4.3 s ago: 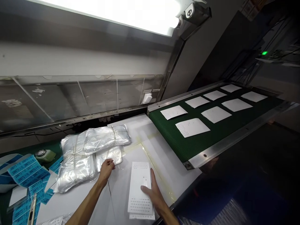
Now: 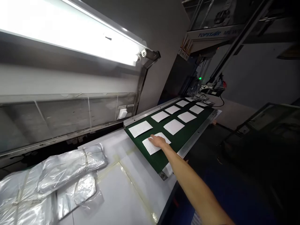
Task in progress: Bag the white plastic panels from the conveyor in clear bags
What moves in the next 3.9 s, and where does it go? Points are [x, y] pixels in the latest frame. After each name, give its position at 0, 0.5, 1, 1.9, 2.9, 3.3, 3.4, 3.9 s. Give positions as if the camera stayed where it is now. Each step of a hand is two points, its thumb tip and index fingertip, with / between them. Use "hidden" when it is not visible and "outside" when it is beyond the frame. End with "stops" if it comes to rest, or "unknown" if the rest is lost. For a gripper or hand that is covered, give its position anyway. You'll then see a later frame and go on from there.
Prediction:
white plastic panel: [155, 144] [116, 184] outside outside [118, 224] outside [105, 223] outside
white plastic panel: [141, 129] [141, 129] [123, 129] outside outside outside [105, 223] outside
clear plastic bag: hidden hidden hidden hidden hidden [77, 194] [75, 197] outside
right hand: [149, 136]/[151, 135] [131, 152]/[130, 152] [123, 125]/[125, 123] outside [126, 224]/[128, 208] [120, 216]/[122, 201] [112, 213]/[109, 214] outside

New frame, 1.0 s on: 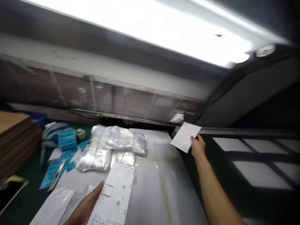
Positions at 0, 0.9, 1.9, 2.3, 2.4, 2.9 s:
white plastic panel: [114, 195] outside [148, 219] [146, 221] [143, 210] [131, 200]
white plastic panel: [186, 137] [114, 216] [146, 219] [145, 221] [142, 208] [130, 200]
clear plastic bag: hidden hidden hidden [125, 163] [125, 165] [126, 206]
left hand: [102, 183]/[115, 185] [102, 189]/[118, 191] [135, 183]/[137, 176] [132, 173]/[131, 175] [128, 172]/[128, 175] [117, 200]/[115, 205]
right hand: [185, 133]/[185, 131] [128, 196]/[124, 191] [152, 223]/[156, 211] [152, 212]/[155, 200] [148, 203]/[144, 200] [135, 202]/[130, 211]

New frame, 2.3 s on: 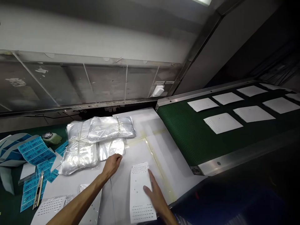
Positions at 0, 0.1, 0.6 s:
white plastic panel: [142, 193] [137, 186] [120, 187]
white plastic panel: [142, 193] [136, 185] [120, 187]
clear plastic bag: [113, 151] [112, 154] [115, 195]
left hand: [122, 157]/[122, 159] [117, 159]/[117, 162] [103, 195]/[101, 201]
right hand: [146, 184]/[148, 172] [140, 179]/[137, 178] [124, 187]/[122, 196]

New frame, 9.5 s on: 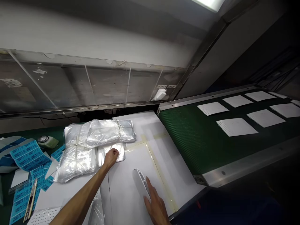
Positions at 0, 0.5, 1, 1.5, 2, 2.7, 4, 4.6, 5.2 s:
white plastic panel: [143, 184] [134, 170] [127, 191] outside outside outside outside hidden hidden
white plastic panel: [142, 184] [133, 169] [126, 187] outside outside outside outside [91, 219] [91, 219]
clear plastic bag: [112, 154] [115, 155] [121, 192] [126, 194] [123, 187] [120, 195] outside [91, 219] [91, 219]
left hand: [120, 151]/[119, 152] [115, 146]/[113, 150] [121, 206]/[117, 215] [109, 195]/[114, 188] [106, 218]/[112, 202] outside/[110, 215] outside [108, 172]/[110, 173] [124, 156]/[121, 155]
right hand: [148, 195]/[149, 178] [135, 170]/[133, 164] [131, 201]/[128, 205] outside outside/[143, 210] [134, 222]/[132, 209] outside/[94, 205] [149, 182]/[148, 186] [144, 182]/[143, 186]

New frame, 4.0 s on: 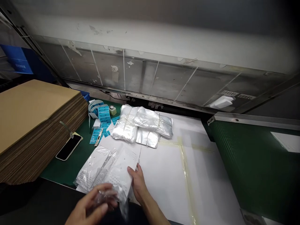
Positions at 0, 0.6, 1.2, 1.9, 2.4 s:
white plastic panel: [121, 173] [127, 169] [127, 169] hidden hidden
clear plastic bag: [118, 180] [127, 169] [127, 169] hidden hidden
left hand: [106, 199]/[110, 184] [149, 146]/[149, 148] [159, 144]/[156, 142] [159, 144]/[156, 144] [158, 141]/[156, 141]
right hand: [130, 166]/[133, 160] [184, 172]/[181, 176] [178, 171]/[175, 174] [171, 175]/[168, 177] [170, 175]/[167, 176]

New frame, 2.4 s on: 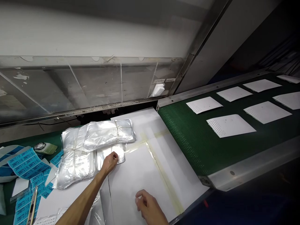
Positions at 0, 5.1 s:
white plastic panel: [231, 126] [119, 213]
white plastic panel: [204, 104] outside
left hand: [120, 156]/[118, 157] outside/[105, 224]
right hand: [137, 198]/[136, 200] outside/[125, 211]

